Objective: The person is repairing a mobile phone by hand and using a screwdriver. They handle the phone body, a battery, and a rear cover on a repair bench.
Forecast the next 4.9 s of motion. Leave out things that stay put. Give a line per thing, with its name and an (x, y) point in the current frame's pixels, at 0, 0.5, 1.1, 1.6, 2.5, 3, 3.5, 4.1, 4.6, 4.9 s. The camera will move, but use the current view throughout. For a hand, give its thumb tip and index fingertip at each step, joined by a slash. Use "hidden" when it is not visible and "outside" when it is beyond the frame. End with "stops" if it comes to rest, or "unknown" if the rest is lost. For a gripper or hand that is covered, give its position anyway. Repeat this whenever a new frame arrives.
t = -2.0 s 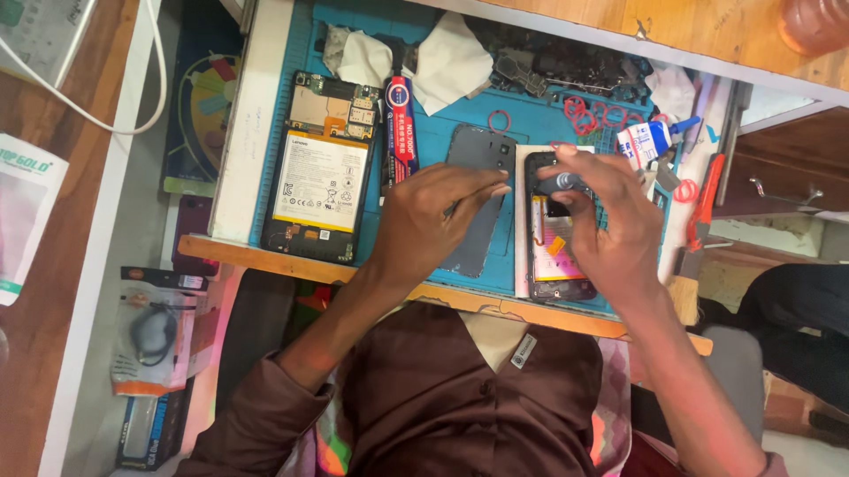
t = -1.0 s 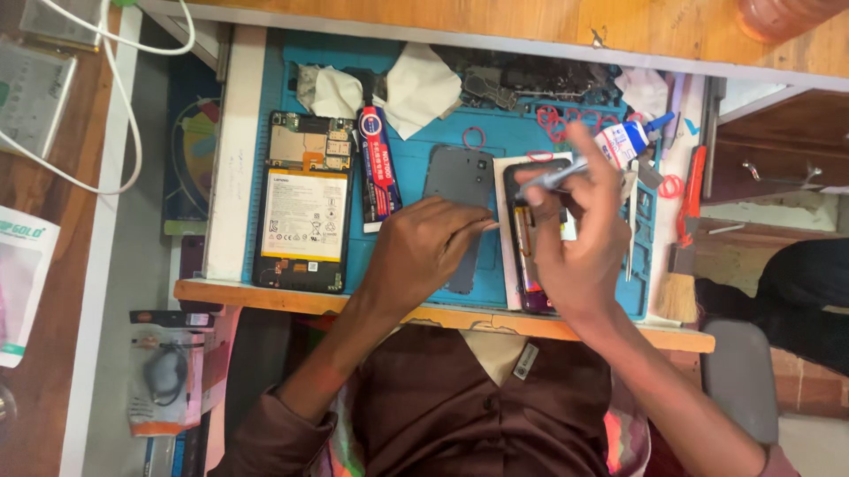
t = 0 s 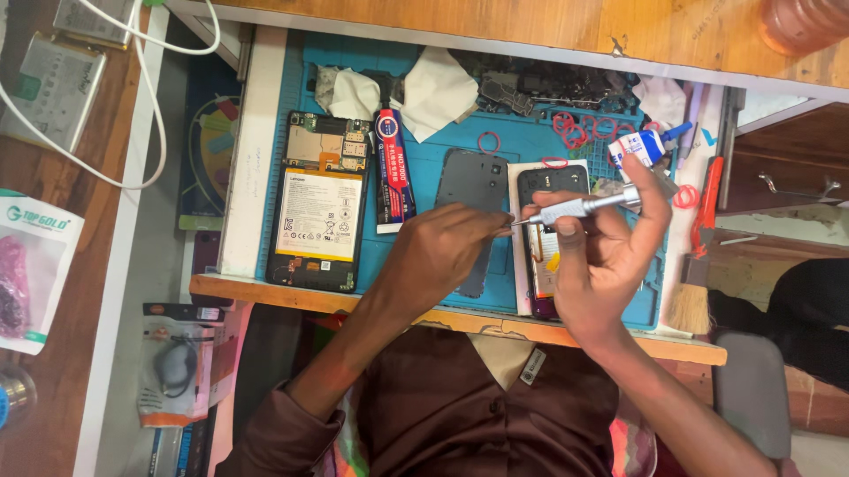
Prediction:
silver precision screwdriver: (578, 207) (577, 201) (593, 196) (576, 163) (551, 175) (543, 189) (563, 180) (588, 177) (567, 194) (566, 193)
right hand: (562, 217)/(626, 169) (561, 212)/(620, 163) (580, 200)/(644, 153) (563, 171)/(611, 122) (541, 198)/(548, 149) (545, 199)/(535, 158) (563, 193)/(564, 152) (582, 189)/(641, 126) (559, 204)/(611, 140) (561, 205)/(612, 141)

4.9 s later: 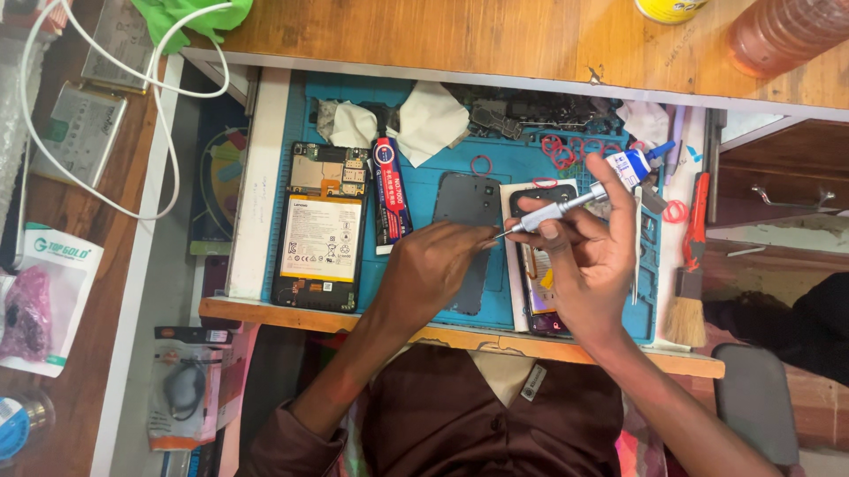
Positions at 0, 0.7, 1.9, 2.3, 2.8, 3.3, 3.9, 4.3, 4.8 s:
silver precision screwdriver: (553, 211) (633, 161) (642, 165) (639, 164) (624, 171) (610, 175) (610, 176) (618, 174) (625, 174)
left hand: (475, 247)/(487, 227) (472, 251)/(488, 231) (534, 195)/(550, 185) (495, 212)/(497, 202) (491, 225)/(493, 213) (486, 229)/(496, 216) (487, 227)/(495, 216) (503, 241)/(527, 222) (558, 229)/(567, 216)
right hand: (548, 222)/(594, 160) (622, 164)/(675, 124) (629, 167)/(682, 126) (626, 165)/(679, 124) (619, 180)/(644, 131) (617, 178)/(625, 138) (614, 180)/(627, 135) (616, 176)/(636, 128) (625, 180)/(654, 132)

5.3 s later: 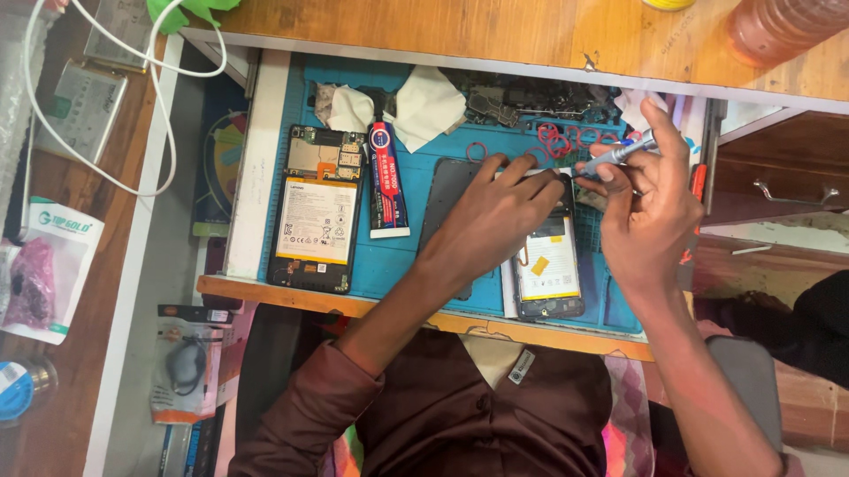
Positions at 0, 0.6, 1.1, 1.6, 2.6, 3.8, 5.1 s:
silver precision screwdriver: (616, 155) (597, 161) (592, 155) (594, 155) (596, 157) (550, 192) (584, 159)
left hand: (536, 205)/(549, 187) (502, 207)/(508, 191) (474, 217)/(488, 201) (478, 219)/(486, 206) (479, 218)/(484, 205) (486, 228)/(489, 216) (481, 235)/(489, 222)
right hand: (605, 157)/(647, 110) (609, 174)/(595, 126) (584, 170)/(595, 117) (590, 169)/(601, 116) (579, 169)/(611, 119) (538, 203)/(592, 141) (568, 167)/(616, 122)

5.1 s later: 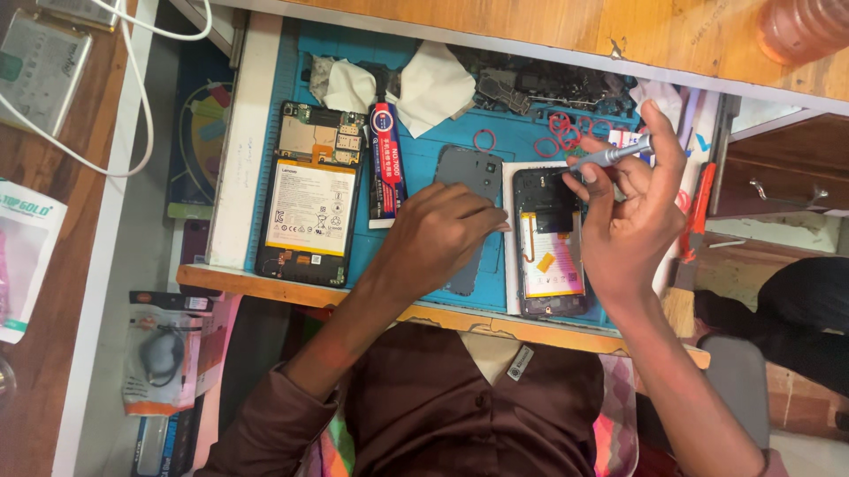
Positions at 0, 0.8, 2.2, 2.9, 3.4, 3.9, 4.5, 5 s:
silver precision screwdriver: (609, 155) (583, 156) (590, 156) (588, 157) (618, 153) (563, 178) (564, 189) (565, 203)
left hand: (491, 230)/(501, 217) (471, 193)/(485, 181) (484, 195)/(482, 183) (499, 210)/(489, 196) (496, 217)/(491, 202) (498, 222)/(494, 207) (496, 220)/(493, 211) (499, 224)/(500, 213)
right hand: (591, 163)/(647, 118) (592, 169)/(597, 115) (580, 167)/(609, 114) (577, 167)/(605, 117) (604, 163)/(679, 112) (552, 192)/(613, 128) (544, 204)/(612, 143) (545, 217)/(605, 169)

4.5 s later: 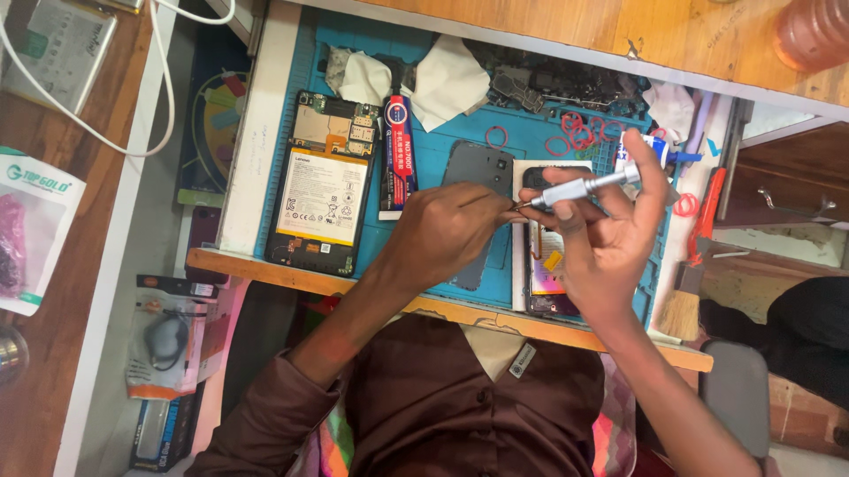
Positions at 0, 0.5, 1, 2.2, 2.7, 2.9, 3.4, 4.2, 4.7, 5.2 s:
silver precision screwdriver: (578, 188) (580, 202) (628, 163) (607, 153) (575, 160) (576, 160) (578, 164) (580, 163) (524, 185) (505, 183)
left hand: (509, 217)/(506, 207) (512, 221)/(513, 210) (518, 224)/(513, 187) (489, 180)/(484, 171) (439, 154)/(455, 131) (406, 145)/(433, 114) (413, 157)/(446, 128) (421, 158)/(454, 137) (428, 159)/(458, 142) (433, 160)/(459, 143)
right hand: (558, 203)/(629, 144) (559, 215)/(622, 169) (603, 174)/(686, 127) (582, 156)/(643, 110) (576, 177)/(581, 133) (566, 174)/(585, 131) (574, 179)/(587, 129) (568, 172)/(602, 120) (512, 203)/(544, 134) (494, 205)/(524, 135)

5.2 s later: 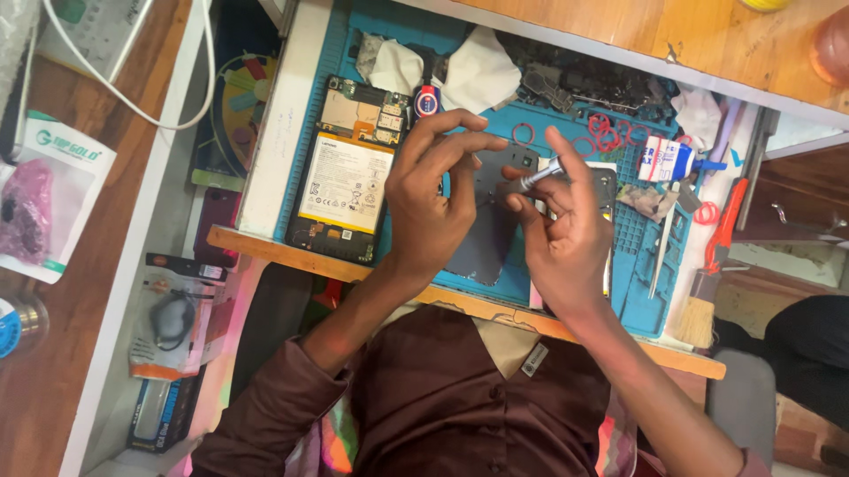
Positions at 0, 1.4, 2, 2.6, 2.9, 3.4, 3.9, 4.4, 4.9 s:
silver precision screwdriver: (533, 180) (596, 166) (641, 151) (634, 151) (635, 146) (587, 163) (603, 159) (619, 150) (601, 164)
left hand: (465, 152)/(495, 135) (526, 194)/(530, 177) (527, 184)/(524, 175) (528, 197)/(527, 182) (532, 202)/(533, 185) (530, 205)/(532, 188) stops
right hand: (520, 201)/(557, 133) (606, 174)/(632, 128) (629, 153)/(680, 111) (619, 150)/(674, 112) (615, 151)/(676, 106) (585, 174)/(598, 127) (598, 161)/(618, 116) (598, 165)/(644, 112) (587, 176)/(656, 121)

